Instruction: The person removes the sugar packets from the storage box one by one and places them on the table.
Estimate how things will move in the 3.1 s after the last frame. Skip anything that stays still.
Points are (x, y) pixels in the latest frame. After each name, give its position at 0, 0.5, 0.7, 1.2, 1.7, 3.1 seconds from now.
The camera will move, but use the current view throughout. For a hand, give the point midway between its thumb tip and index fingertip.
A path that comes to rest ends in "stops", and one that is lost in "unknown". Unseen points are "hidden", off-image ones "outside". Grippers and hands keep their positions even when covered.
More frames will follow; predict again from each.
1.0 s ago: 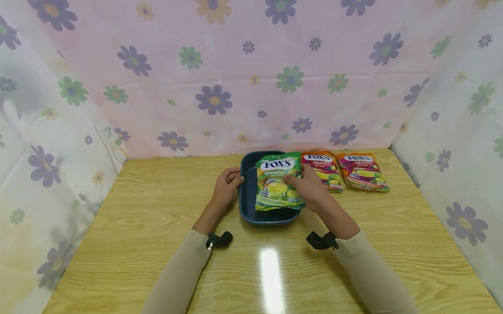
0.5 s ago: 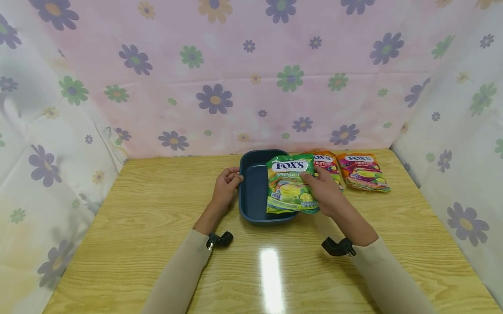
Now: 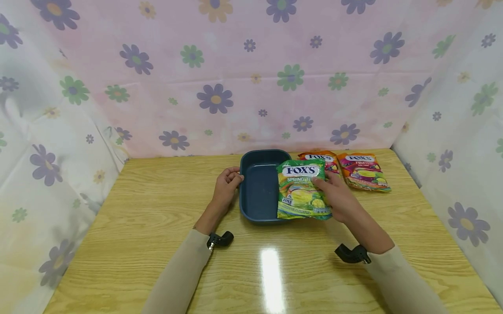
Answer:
green Fox's candy packet: (303, 189) (315, 196) (319, 199) (325, 203) (333, 213) (327, 222)
right hand: (312, 173) (321, 179) (324, 180) (328, 184) (335, 195) (338, 206)

